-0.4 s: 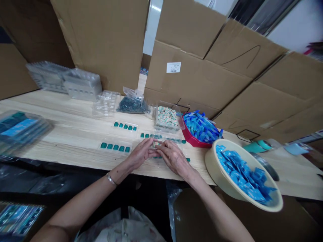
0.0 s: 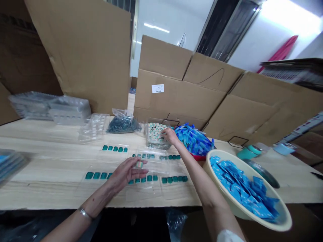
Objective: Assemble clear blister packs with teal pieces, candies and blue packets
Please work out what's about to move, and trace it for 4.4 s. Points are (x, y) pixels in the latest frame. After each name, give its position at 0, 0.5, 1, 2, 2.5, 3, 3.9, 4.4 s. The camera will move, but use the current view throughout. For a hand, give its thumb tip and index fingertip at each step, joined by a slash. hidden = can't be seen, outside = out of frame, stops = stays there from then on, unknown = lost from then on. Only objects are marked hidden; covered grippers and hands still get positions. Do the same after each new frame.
clear blister tray: (150, 165) (149, 164) (151, 166) (152, 167) (152, 168) (149, 167) (154, 170) (152, 174)
stack of striped candies: (140, 164) (137, 163) (139, 165) (140, 168) (140, 168) (139, 168) (145, 171) (139, 174)
left hand: (138, 160)/(142, 160) (136, 159)/(140, 159) (138, 160)/(141, 161) (138, 162)/(141, 163) (138, 163)/(142, 164) (137, 162)/(141, 162) (143, 167)/(146, 166) (141, 169)/(142, 169)

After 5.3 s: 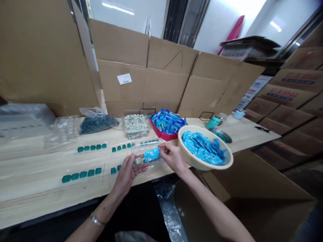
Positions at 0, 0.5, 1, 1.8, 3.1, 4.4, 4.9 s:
clear blister tray: (148, 155) (134, 156) (128, 153) (80, 187) (22, 217) outside outside
stack of striped candies: (138, 160) (122, 163) (115, 158) (53, 211) (14, 239) outside hidden
blue packet: (152, 155) (140, 158) (134, 154) (90, 190) (39, 202) outside outside
blue tube sachet: hidden hidden hidden (74, 175) outside outside hidden
clear strip with teal pieces: (83, 175) (83, 175) (83, 175) hidden (71, 175) outside outside
left hand: (135, 156)/(138, 156) (119, 157)/(122, 157) (112, 154)/(117, 155) (46, 204)/(59, 199) outside/(1, 239) outside outside

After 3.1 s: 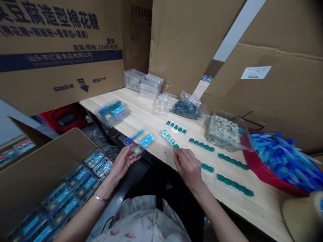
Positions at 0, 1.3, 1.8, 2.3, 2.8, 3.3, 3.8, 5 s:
clear blister tray: (140, 142) (130, 133) (112, 106) (112, 109) (112, 109) (112, 109) (112, 109) hidden
clear blister tray: hidden hidden hidden hidden hidden (168, 104) (200, 129) (201, 145)
stack of striped candies: (137, 151) (122, 143) hidden hidden hidden hidden hidden hidden
blue packet: (147, 141) (137, 132) (116, 107) (117, 107) (117, 107) (117, 107) (117, 107) hidden
blue tube sachet: (135, 136) (123, 124) hidden hidden hidden hidden hidden hidden
clear strip with teal pieces: (171, 140) (130, 126) (110, 103) (111, 104) (111, 104) (111, 104) (111, 104) hidden
left hand: (131, 147)/(134, 145) (116, 132)/(119, 130) (97, 106)/(91, 104) (98, 106)/(86, 100) (166, 110)/(168, 107) (171, 112)/(173, 113) (196, 132)/(191, 118) (199, 131)/(199, 131)
right hand: (176, 155)/(171, 152) (144, 125)/(143, 123) (121, 100)/(121, 103) (126, 104)/(128, 100) (240, 130)/(238, 122) (224, 145)/(219, 140) (217, 136)/(215, 127) (230, 132)/(226, 132)

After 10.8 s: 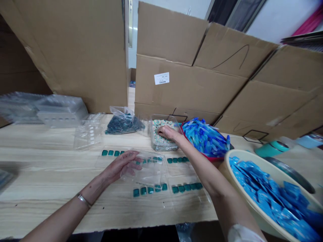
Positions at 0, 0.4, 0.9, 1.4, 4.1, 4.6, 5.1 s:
clear blister tray: (144, 168) (144, 168) (143, 168) (139, 160) (149, 169) stops
stack of striped candies: hidden hidden hidden (145, 148) (135, 173) stops
left hand: (136, 155)/(138, 154) (135, 154)/(138, 153) (135, 155)/(138, 154) (131, 150)/(137, 152) (136, 155)/(142, 157) stops
right hand: (159, 134)/(158, 136) (160, 132)/(158, 131) (161, 134)/(157, 134) (148, 148)/(149, 143) unknown

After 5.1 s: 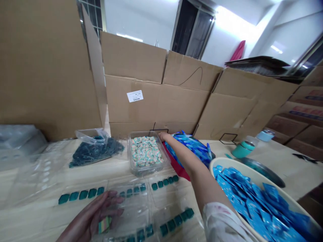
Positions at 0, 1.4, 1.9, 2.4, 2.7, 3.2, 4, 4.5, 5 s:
clear blister tray: (126, 212) (121, 209) (125, 214) (124, 223) (126, 216) (124, 214) outside outside hidden
stack of striped candies: (104, 225) (100, 224) (104, 227) (103, 229) (104, 229) (101, 229) outside hidden hidden
blue packet: hidden hidden hidden hidden hidden (149, 215) outside outside outside
blue tube sachet: hidden (118, 194) (128, 193) (128, 194) (128, 197) (122, 195) outside outside hidden
clear strip with teal pieces: (83, 195) (83, 195) (83, 195) (83, 195) (83, 195) (83, 195) (83, 195) (76, 193) outside
left hand: (106, 194)/(116, 193) (100, 195)/(112, 195) (106, 200)/(116, 199) (109, 198)/(119, 199) (107, 201)/(117, 201) (103, 199)/(113, 200) outside unknown
right hand: (158, 141)/(159, 139) (134, 184)/(140, 171) (191, 155)/(190, 153) unknown

